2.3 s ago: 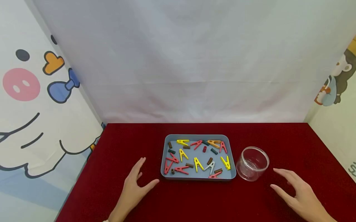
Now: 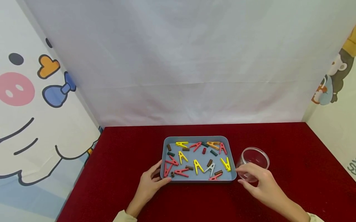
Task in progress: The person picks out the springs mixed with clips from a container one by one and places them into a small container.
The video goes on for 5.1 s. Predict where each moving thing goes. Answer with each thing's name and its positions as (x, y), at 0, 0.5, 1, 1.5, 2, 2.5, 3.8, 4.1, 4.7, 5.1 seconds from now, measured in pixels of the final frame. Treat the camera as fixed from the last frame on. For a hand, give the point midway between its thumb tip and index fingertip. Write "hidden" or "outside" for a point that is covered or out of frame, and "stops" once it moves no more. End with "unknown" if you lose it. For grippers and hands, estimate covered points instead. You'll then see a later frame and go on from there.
right hand: (231, 173) (223, 171) (217, 169) (215, 168) (217, 168) (217, 169) (219, 166) (219, 166) (221, 165) (223, 165)

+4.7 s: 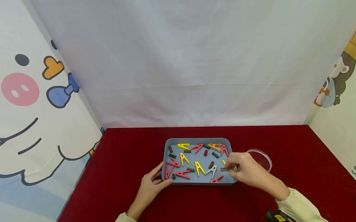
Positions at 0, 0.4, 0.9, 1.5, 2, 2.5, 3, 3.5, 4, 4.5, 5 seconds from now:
brown spring: (224, 170) (226, 170) (230, 169) (236, 165) (240, 163) (247, 162) (250, 161) (252, 161) (253, 161) (254, 164) (255, 165)
right hand: (223, 167) (225, 166) (229, 166) (235, 164) (240, 162) (245, 161) (249, 160) stops

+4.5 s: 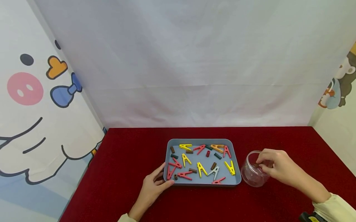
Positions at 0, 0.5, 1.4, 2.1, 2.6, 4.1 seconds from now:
right hand: (252, 162) (252, 162) (247, 157) (239, 158) (229, 160) (210, 160)

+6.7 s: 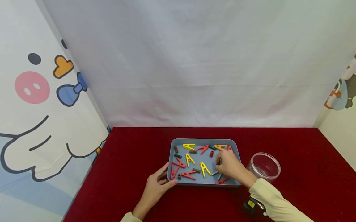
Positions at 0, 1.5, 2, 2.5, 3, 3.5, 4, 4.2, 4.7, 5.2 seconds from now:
brown spring: (219, 162) (222, 163) (222, 162) (224, 161) (226, 161) (228, 160) (231, 160) (234, 160) (238, 160) (241, 160)
right hand: (213, 163) (215, 162) (216, 162) (217, 161) (219, 161) (222, 162) (226, 161) (228, 161) (233, 161) (235, 161)

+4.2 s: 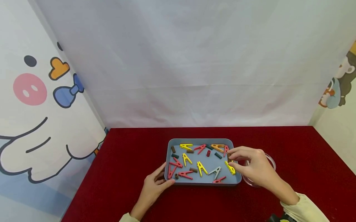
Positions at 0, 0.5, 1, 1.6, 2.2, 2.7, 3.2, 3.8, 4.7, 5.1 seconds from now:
brown spring: (229, 158) (234, 158) (237, 159) (242, 157) (249, 157) (256, 158) (258, 159) (260, 160) hidden hidden
right hand: (223, 160) (228, 159) (231, 160) (236, 160) (243, 158) (248, 159) (250, 159) (251, 161) (244, 157) (239, 155)

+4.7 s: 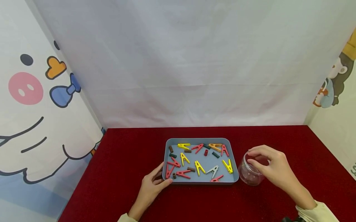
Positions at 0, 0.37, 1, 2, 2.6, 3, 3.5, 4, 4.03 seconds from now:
right hand: (241, 156) (236, 153) (229, 152) (214, 148) (208, 149) (205, 148) (202, 149) stops

